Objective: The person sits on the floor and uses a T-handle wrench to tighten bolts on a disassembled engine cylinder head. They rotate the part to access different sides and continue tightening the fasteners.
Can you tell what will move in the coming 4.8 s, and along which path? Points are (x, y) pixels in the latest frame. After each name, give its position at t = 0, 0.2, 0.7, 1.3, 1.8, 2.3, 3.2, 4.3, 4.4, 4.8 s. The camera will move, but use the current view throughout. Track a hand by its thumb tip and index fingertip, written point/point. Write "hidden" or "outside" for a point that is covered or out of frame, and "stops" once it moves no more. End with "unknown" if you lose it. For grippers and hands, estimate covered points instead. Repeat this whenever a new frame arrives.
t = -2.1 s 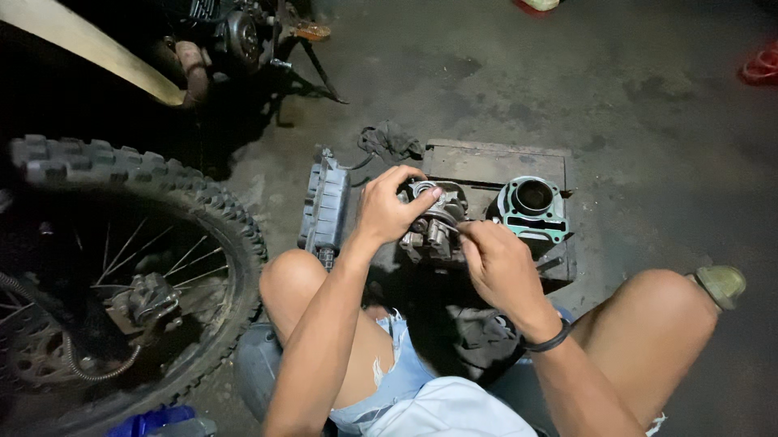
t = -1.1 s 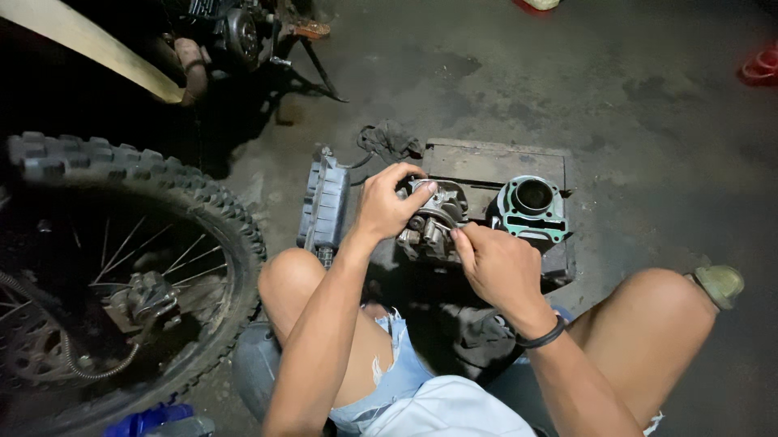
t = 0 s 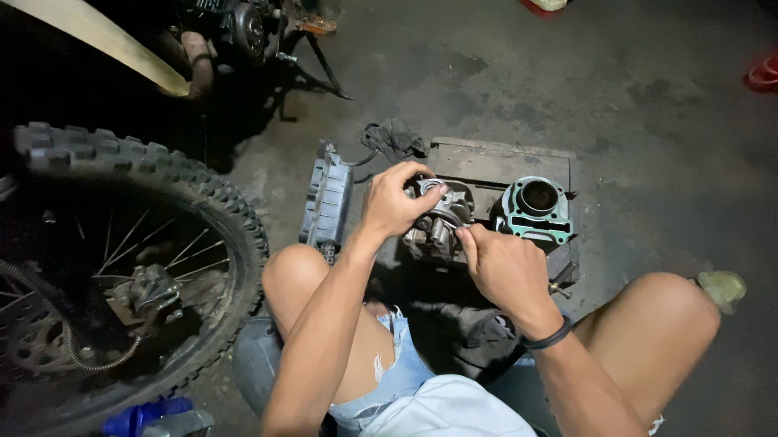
right hand: (466, 233)/(479, 254) (463, 228)/(478, 247) (461, 233)/(478, 251) (468, 231)/(486, 252) (461, 233)/(478, 252) (460, 228)/(477, 245) (460, 225)/(474, 242) (456, 227)/(467, 247) (456, 222)/(469, 240) (457, 231)/(468, 249)

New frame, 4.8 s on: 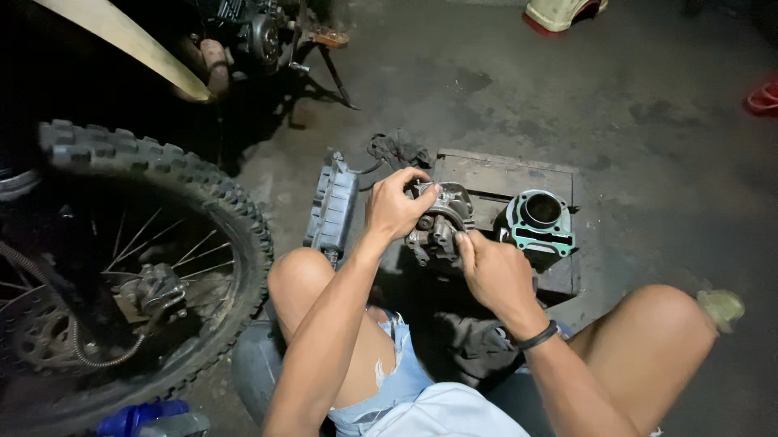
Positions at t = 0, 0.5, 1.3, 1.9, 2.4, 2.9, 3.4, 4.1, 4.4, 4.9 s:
metal T-handle wrench: (462, 232) (463, 227) (459, 228) (459, 232) (461, 231) (467, 237) (466, 237) (463, 226) (460, 231) (479, 241)
right hand: (460, 240)/(471, 258) (460, 233)/(473, 253) (459, 232)/(464, 254) (456, 235)/(463, 257) (459, 236)/(470, 257) (466, 242)/(487, 261) (466, 243)/(490, 265) (462, 234)/(477, 252) (458, 239)/(473, 254) (485, 249)/(486, 252)

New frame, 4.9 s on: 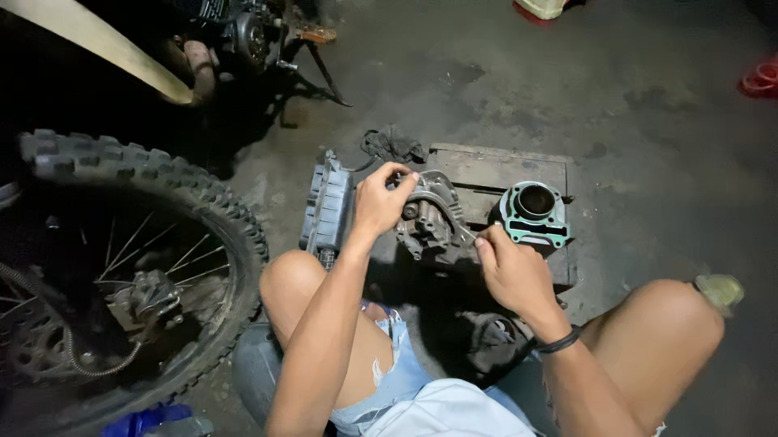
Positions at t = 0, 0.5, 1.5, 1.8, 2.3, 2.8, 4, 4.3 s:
metal T-handle wrench: (473, 235) (456, 242) (447, 235) (448, 236) (447, 236) (448, 242) stops
left hand: (417, 178)/(412, 175) (411, 171)/(402, 184) (408, 174)/(400, 185) (404, 172)/(396, 186) (406, 175)/(397, 188) (408, 176)/(397, 187) (415, 171)/(401, 178) (414, 168)/(402, 171)
right hand: (479, 243)/(481, 246) (466, 250)/(469, 253) (453, 244)/(461, 249) (451, 244)/(459, 250) (449, 246)/(459, 254) (450, 251)/(460, 261) (457, 252)/(465, 264) (458, 252)/(468, 264)

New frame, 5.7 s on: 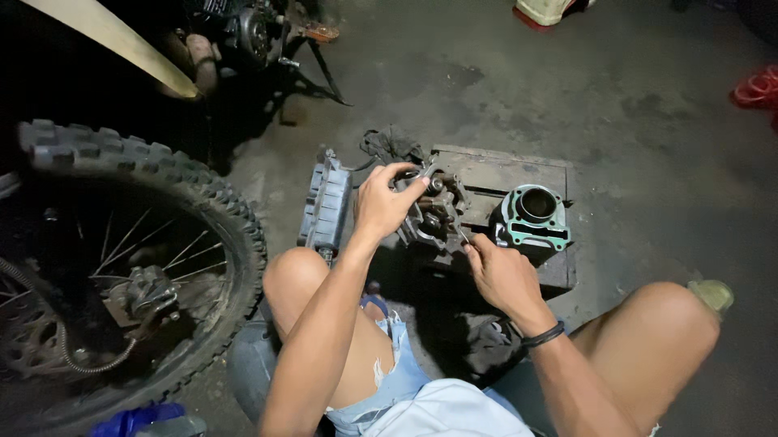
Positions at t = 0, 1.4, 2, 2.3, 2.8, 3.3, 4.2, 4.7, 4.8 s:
metal engine cylinder head: (433, 214) (461, 257) (464, 263) (472, 262) (458, 244) (453, 252) (438, 252) stops
metal T-handle wrench: (466, 239) (496, 251) (497, 243) (499, 245) (487, 229) (483, 239) (476, 258) (469, 261) (468, 260)
left hand: (427, 182)/(413, 169) (465, 269)/(470, 240) (464, 323)/(480, 250) (482, 315)/(475, 260) (479, 290)/(464, 244) (474, 295)/(460, 249) (438, 253)/(419, 239) (439, 252)/(435, 221) (440, 252)/(435, 220)
right hand: (470, 251)/(474, 255) (496, 263)/(491, 253) (496, 260)/(493, 249) (505, 259)/(494, 243) (490, 242)/(479, 212) (478, 273)/(473, 260) (486, 264)/(483, 268) (480, 270)/(478, 272) (482, 268)/(480, 275)

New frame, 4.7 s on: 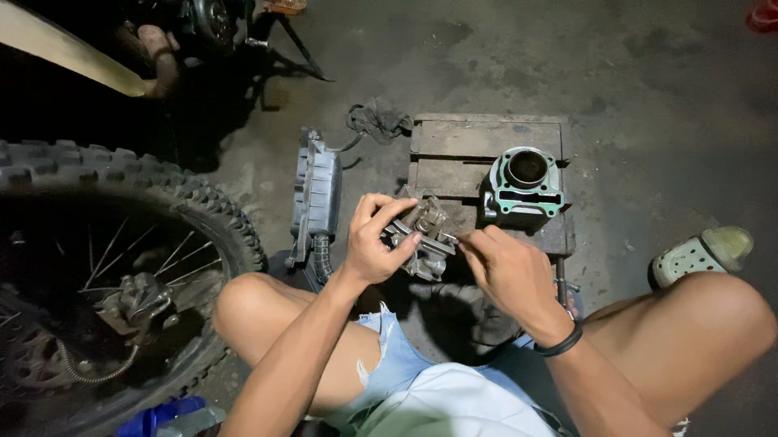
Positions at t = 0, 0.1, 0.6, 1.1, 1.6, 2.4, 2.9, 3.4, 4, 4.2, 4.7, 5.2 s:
right hand: (468, 248)/(467, 250) (469, 245)/(468, 253) (467, 245)/(472, 256) (478, 244)/(467, 234) (471, 248)/(473, 249) (463, 251)/(470, 260) (473, 242)/(475, 246) (468, 253)/(472, 257) (472, 256)/(469, 250) (475, 256)/(470, 250) (480, 257)/(475, 257) (473, 260)/(471, 261)

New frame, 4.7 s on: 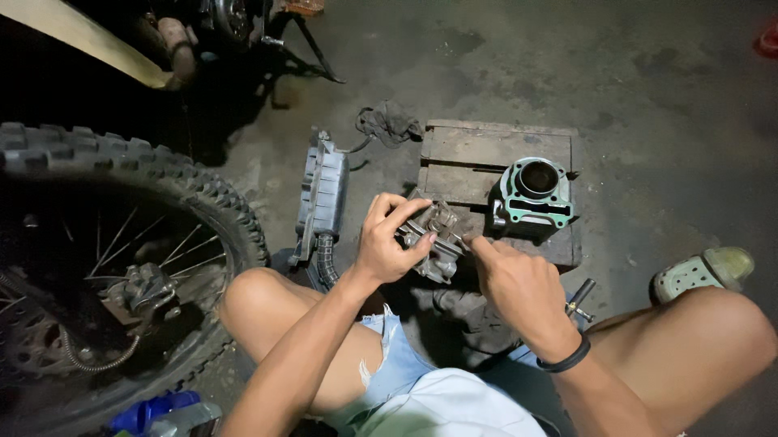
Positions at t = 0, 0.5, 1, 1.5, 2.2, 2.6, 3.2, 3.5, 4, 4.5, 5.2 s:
metal T-handle wrench: (466, 244) (462, 246) (469, 245) (467, 247) (460, 254) (475, 246) (468, 254) (475, 250) (474, 234) (471, 226) (459, 233)
left hand: (436, 234)/(427, 203) (438, 237)/(429, 205) (440, 239)/(433, 206) (443, 245)/(438, 211) (448, 246)/(440, 214) (449, 247)/(442, 213) (448, 246)/(441, 213) (442, 242)/(438, 210) (431, 234)/(426, 203) stops
right hand: (489, 263)/(484, 263) (482, 266)/(480, 267) (489, 264)/(484, 259) (490, 259)/(484, 261) (491, 266)/(481, 264) (494, 258)/(488, 259) (500, 266)/(486, 270) (496, 262)/(499, 270) (490, 245)/(487, 238) (485, 238)/(485, 239) (476, 241)/(485, 256)

